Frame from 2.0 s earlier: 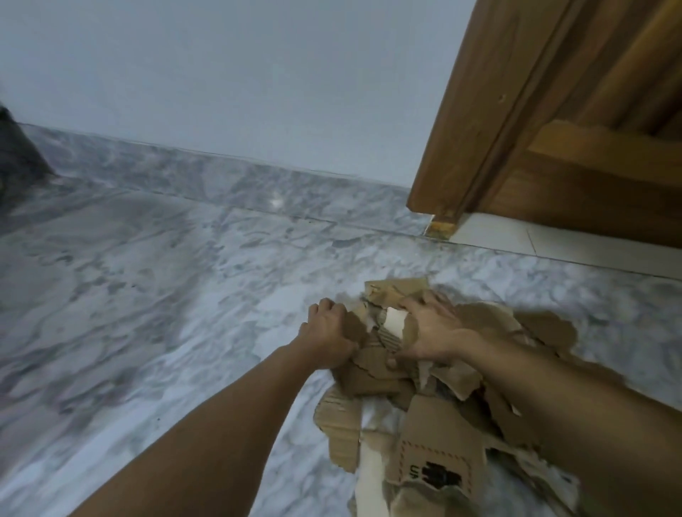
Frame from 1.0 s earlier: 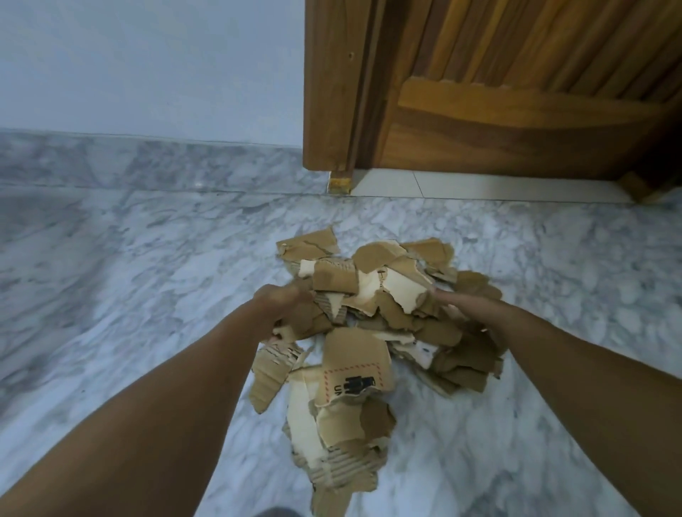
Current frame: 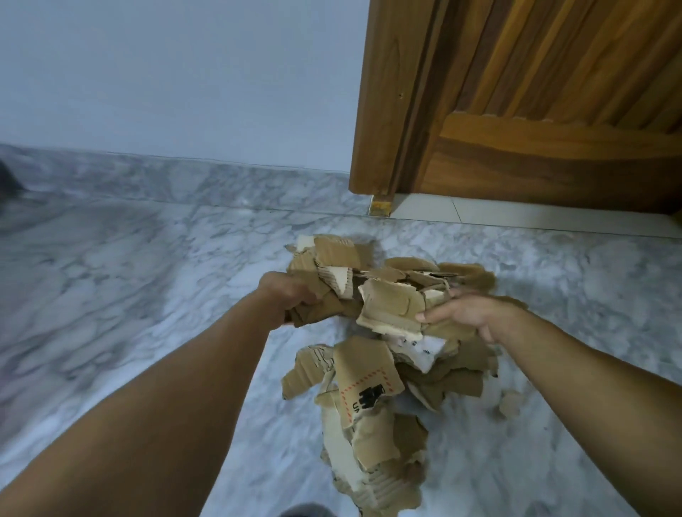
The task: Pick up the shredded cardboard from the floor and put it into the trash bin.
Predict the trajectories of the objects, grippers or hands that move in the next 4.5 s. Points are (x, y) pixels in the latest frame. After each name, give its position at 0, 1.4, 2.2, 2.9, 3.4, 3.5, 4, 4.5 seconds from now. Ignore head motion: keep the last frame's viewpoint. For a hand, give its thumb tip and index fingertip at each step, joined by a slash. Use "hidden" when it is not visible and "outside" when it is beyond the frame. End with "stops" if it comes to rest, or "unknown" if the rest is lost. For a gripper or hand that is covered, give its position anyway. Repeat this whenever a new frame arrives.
large bunch of torn cardboard: (378, 302) hidden outside hidden hidden hidden hidden hidden
bunch of torn cardboard: hidden hidden (376, 287) (376, 287) (398, 286) (398, 286) (383, 304) (354, 341)
right hand: (412, 317)/(429, 302) outside outside (419, 271)/(426, 270) (466, 281)/(497, 285) (454, 265)/(481, 270) (412, 312)/(423, 277) (382, 365)/(396, 323)

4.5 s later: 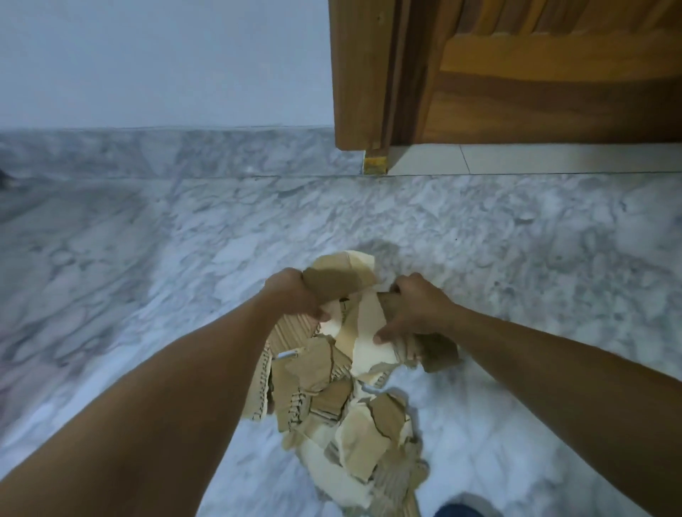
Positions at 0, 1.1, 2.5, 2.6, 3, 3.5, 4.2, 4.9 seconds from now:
bunch of torn cardboard: (346, 314) outside outside outside hidden hidden hidden hidden
stack of brown cardboard pieces: (288, 394) (288, 394) (288, 394) (288, 394) (288, 394) (280, 391) (273, 385) (288, 365)
bunch of pale and brown cardboard pieces: (360, 450) (360, 450) (360, 450) (360, 450) (360, 450) (360, 450) (340, 457) (382, 391)
left hand: (331, 315)/(306, 288) outside outside outside (259, 385)/(248, 303) (291, 377)/(238, 333) (283, 440)/(295, 373) (304, 390)/(298, 354)
right hand: (372, 341)/(390, 294) outside outside (67, 182)/(108, 182) (377, 332)/(388, 312) (410, 339)/(420, 325) (323, 501)/(352, 409) (375, 417)/(385, 365)

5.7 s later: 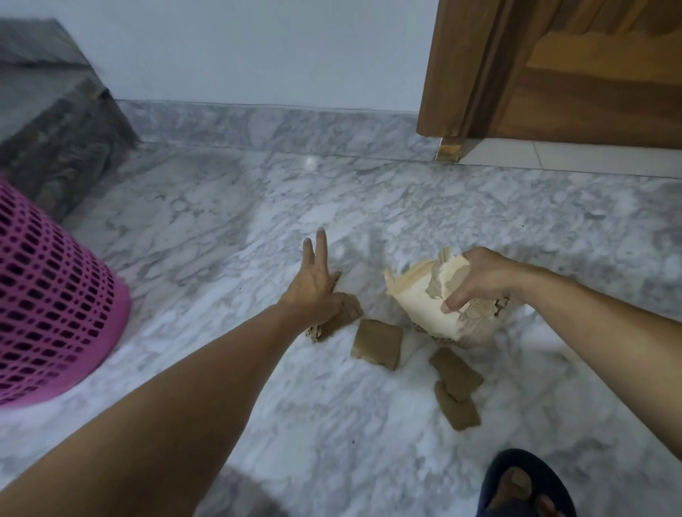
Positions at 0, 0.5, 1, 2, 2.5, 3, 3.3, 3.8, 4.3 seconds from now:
pink trash bin with black liner: (51, 298) (51, 298) (51, 298) (51, 298) (51, 298) (51, 298) outside outside (281, 166)
stack of brown cardboard pieces: (336, 317) (342, 320) (358, 335) (325, 279) (67, 179) outside (281, 151) stops
bunch of pale and brown cardboard pieces: (442, 296) (459, 311) (460, 308) (435, 248) (203, 110) outside (359, 122) stops
left hand: (341, 293)/(326, 232) (345, 336)/(331, 293) (370, 328)/(359, 307) (335, 271)/(329, 239) outside outside outside outside (160, 111)/(164, 109)
right hand: (441, 315)/(447, 282) (458, 329)/(462, 299) (459, 325)/(466, 292) (434, 266)/(443, 236) (86, 83)/(115, 63) outside outside (119, 94)/(110, 75) (398, 58)/(383, 38)

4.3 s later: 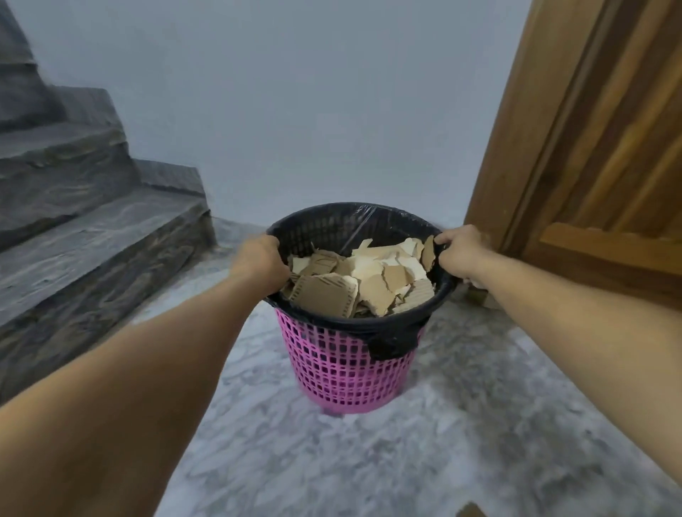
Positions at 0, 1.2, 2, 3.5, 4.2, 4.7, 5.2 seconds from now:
pink trash bin with black liner: (354, 314) (411, 320) stops
pair of brown cardboard scraps: outside outside outside (380, 287) hidden hidden hidden
left hand: (277, 263)/(277, 259) (548, 455)/(550, 422) outside (414, 276)/(386, 239) (390, 336)/(373, 290) (397, 335)/(378, 272) (360, 273)/(339, 241)
right hand: (448, 252)/(436, 234) outside/(622, 513) outside (472, 264)/(474, 251) (449, 309)/(440, 298) (446, 305)/(448, 287) (495, 272)/(504, 237)

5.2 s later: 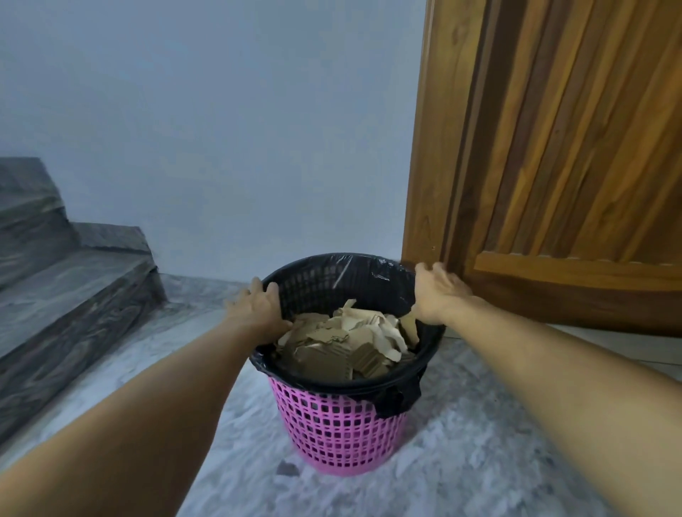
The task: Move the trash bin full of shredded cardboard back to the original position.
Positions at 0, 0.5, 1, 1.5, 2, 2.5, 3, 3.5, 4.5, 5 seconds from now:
pink trash bin with black liner: (343, 368) (348, 326) (348, 313) (341, 310) (338, 312) (374, 251) hidden hidden hidden hidden
left hand: (294, 322)/(274, 291) (283, 316)/(264, 279) (281, 314)/(260, 279) (280, 314)/(261, 278) (269, 286)/(271, 281) (281, 216)/(286, 216) unknown
right hand: (416, 308)/(421, 274) (420, 294)/(423, 264) (414, 301)/(424, 266) (420, 302)/(431, 276) (427, 345)/(445, 358) (534, 303)/(569, 336) unknown

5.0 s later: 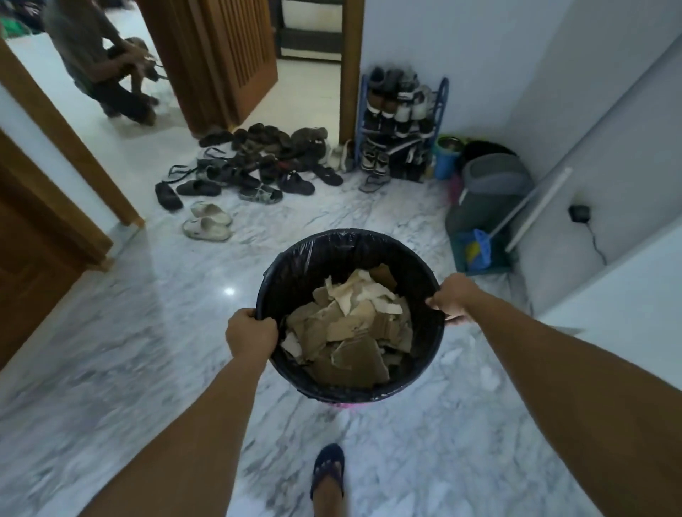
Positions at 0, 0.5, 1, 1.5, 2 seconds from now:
pink trash bin with black liner: (350, 317) (463, 262) (512, 241) (513, 253) (511, 264)
left hand: (269, 326)/(270, 326) (398, 240)/(392, 246) (452, 224)/(459, 229) (467, 250)/(473, 250) (472, 264)/(471, 267)
right hand: (427, 299)/(435, 302) (532, 261)/(537, 268) (571, 245)/(572, 249) (556, 258)/(561, 257) (547, 269)/(553, 266)

